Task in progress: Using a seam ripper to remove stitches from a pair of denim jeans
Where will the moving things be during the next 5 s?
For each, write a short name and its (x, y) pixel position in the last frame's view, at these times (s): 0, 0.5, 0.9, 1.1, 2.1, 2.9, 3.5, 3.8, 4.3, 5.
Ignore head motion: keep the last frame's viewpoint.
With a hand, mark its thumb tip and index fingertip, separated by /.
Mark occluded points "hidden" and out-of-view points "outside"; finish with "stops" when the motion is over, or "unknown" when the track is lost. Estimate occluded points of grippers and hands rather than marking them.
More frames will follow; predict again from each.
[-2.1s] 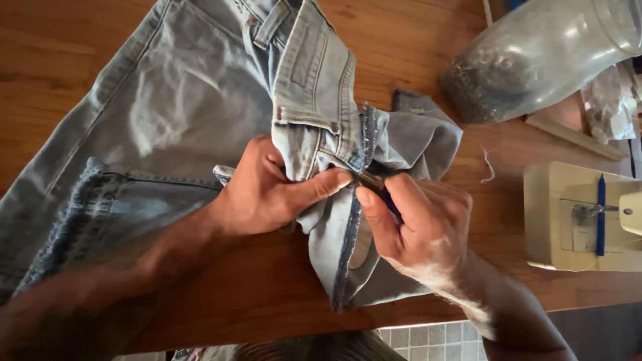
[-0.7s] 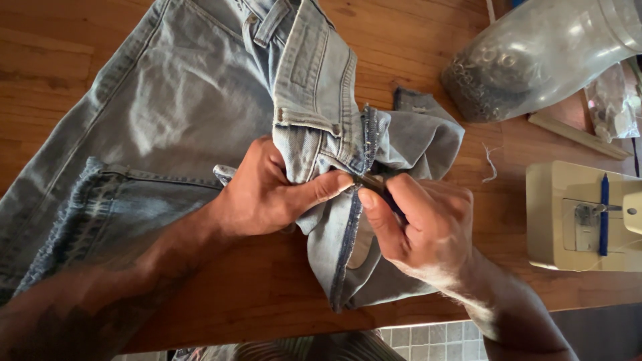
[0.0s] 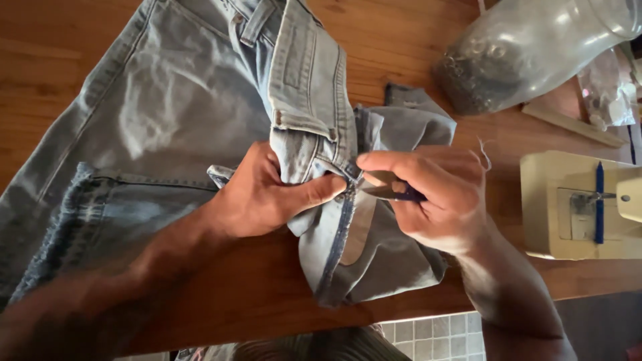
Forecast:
dark-handled thread snips (seam ripper): (391, 189) (392, 188) (377, 161) (376, 157) (368, 187) (370, 193) stops
left hand: (340, 183)/(311, 194) (345, 192)/(286, 193) (340, 187)/(316, 189) (336, 177)/(312, 182) (338, 177)/(311, 192) (340, 184)/(300, 194) stops
right hand: (393, 161)/(366, 160) (420, 179)/(383, 166) (378, 160)/(368, 145) (357, 161)/(364, 152) (361, 204)/(378, 204) (361, 205)/(377, 209) (362, 201)/(381, 204) (362, 199)/(384, 208) (363, 196)/(389, 210) (360, 198)/(390, 216)

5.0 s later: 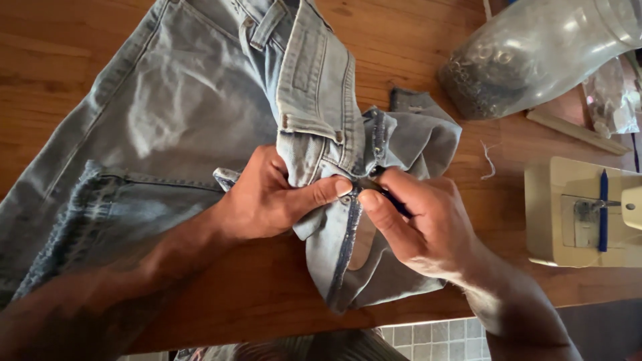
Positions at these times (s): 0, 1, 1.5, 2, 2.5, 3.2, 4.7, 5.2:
dark-handled thread snips (seam ripper): (380, 192) (412, 195) (403, 152) (404, 197) (378, 188) (389, 179) (378, 188) (378, 187)
left hand: (344, 185)/(310, 196) (353, 194)/(293, 196) (351, 188)/(318, 199) (342, 180)/(312, 191) (346, 182)/(301, 194) (344, 180)/(310, 194) (346, 182)/(310, 192) (346, 179)/(302, 190)
right hand: (366, 199)/(395, 218) (390, 162)/(391, 165) (381, 138)/(382, 148) (383, 210)/(392, 212) (370, 201)/(381, 213) (386, 190)/(401, 219) (368, 197)/(384, 215) (366, 195)/(376, 207)

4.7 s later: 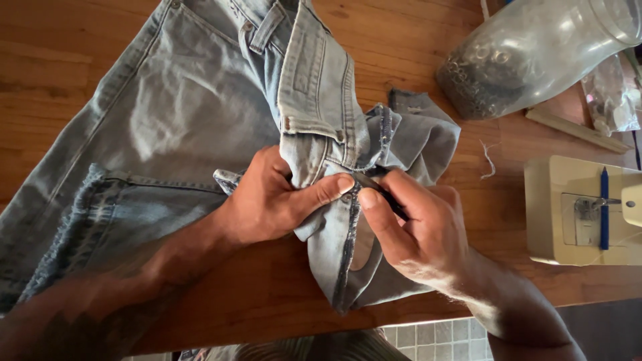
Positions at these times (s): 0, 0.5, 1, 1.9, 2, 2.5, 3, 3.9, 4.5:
light blue denim jeans: (287, 139) (286, 140) (286, 138) (301, 141) (297, 141) (288, 134) (287, 138) stops
dark-handled thread snips (seam ripper): (377, 188) (377, 187) (394, 189) (425, 151) (415, 145) (397, 196) (377, 184) (388, 182) (381, 189)
left hand: (346, 182)/(310, 192) (346, 179)/(303, 191) (347, 181)/(299, 197) (352, 204)/(311, 207) (345, 194)/(310, 209) (341, 173)/(335, 178) (345, 175)/(306, 193) (350, 183)/(300, 197) (342, 182)/(318, 194)
right hand: (368, 196)/(384, 214) (365, 195)/(376, 206) (379, 200)/(383, 211) (393, 139)/(393, 137) (380, 142)/(380, 135) (384, 207)/(387, 204) (371, 193)/(386, 207) (377, 189)/(406, 220) (368, 192)/(402, 222)

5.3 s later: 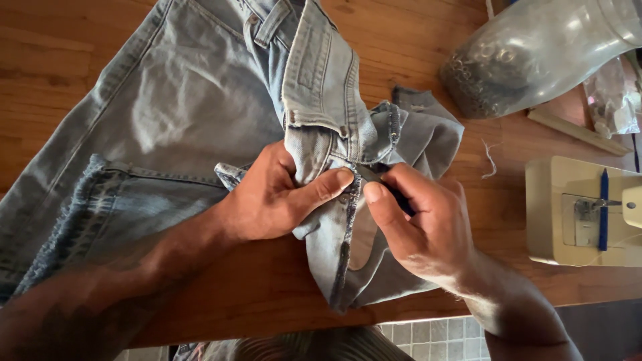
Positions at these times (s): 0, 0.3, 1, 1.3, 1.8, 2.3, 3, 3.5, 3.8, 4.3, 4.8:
light blue denim jeans: (291, 133) (290, 134) (292, 136) (294, 134) (301, 134) (306, 138) (292, 127) (293, 132) (293, 132) (284, 122) (291, 120)
dark-handled thread snips (seam ripper): (384, 183) (385, 185) (384, 185) (399, 188) (409, 174) (419, 163) (418, 190) (383, 185) (382, 183) (401, 167) (400, 149)
left hand: (347, 176)/(321, 189) (347, 174)/(318, 188) (349, 175)/(317, 190) (350, 182)/(335, 191) (353, 186)/(307, 202) (355, 207)/(335, 220) (340, 169)/(311, 185) (347, 171)/(330, 183) (353, 172)/(305, 190) (345, 155)/(269, 119) (355, 199)/(371, 170)
right hand: (371, 189)/(400, 218) (370, 186)/(396, 213) (370, 189)/(396, 216) (379, 188)/(401, 223) (383, 151)/(399, 152) (422, 151)/(406, 146) (393, 197)/(402, 208) (369, 189)/(388, 200) (367, 187)/(388, 203) (393, 172)/(415, 205) (382, 145)/(378, 109)

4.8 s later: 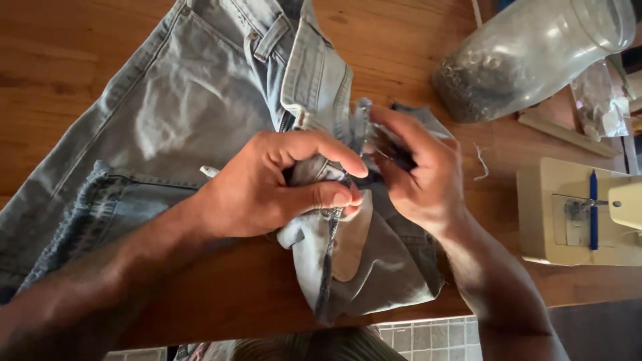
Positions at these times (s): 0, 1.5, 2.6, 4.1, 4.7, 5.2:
light blue denim jeans: (288, 125) (290, 130) (292, 134) (302, 122) (287, 133) (281, 123)
dark-handled thread snips (seam ripper): (393, 152) (380, 194) (376, 200) (423, 190) (414, 132) (422, 161)
left hand: (349, 200)/(364, 171) (352, 191)/(355, 157) (349, 202)/(360, 166) (349, 200)/(379, 138) (351, 204)/(358, 192) (338, 170)/(346, 149)
right hand: (375, 149)/(372, 114) (365, 199)/(392, 223) (365, 208)/(388, 232) (430, 176)/(404, 158) (385, 138)/(386, 143) (406, 160)/(399, 165)

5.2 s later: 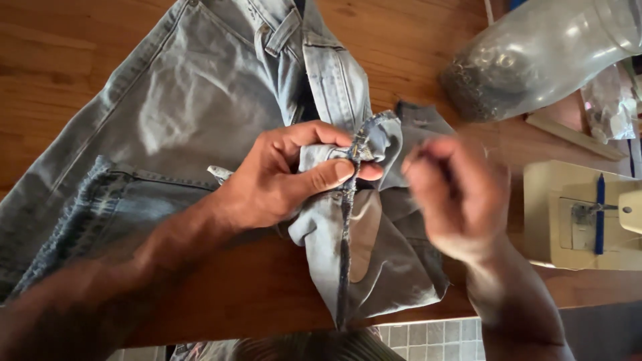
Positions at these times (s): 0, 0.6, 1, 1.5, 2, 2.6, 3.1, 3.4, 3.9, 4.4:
light blue denim jeans: (289, 122) (290, 128) (291, 128) (289, 124) (299, 135) stops
dark-handled thread snips (seam ripper): (433, 165) (392, 182) (393, 181) (441, 183) (444, 184) (429, 144) (399, 194) (394, 192) stops
left hand: (348, 172)/(356, 150) (355, 178)/(362, 154) (359, 181)/(362, 158) (356, 185)/(367, 151) (363, 208)/(380, 177) (355, 203)/(379, 167) (352, 182)/(369, 150) stops
right hand: (418, 164)/(409, 168) (383, 191)/(395, 191) (384, 185)/(396, 195) (399, 197)/(411, 134) (436, 160)/(422, 158) (410, 150)/(401, 128) (386, 205)/(407, 208) (383, 201)/(403, 209) (383, 195)/(413, 219) (381, 200)/(416, 222)

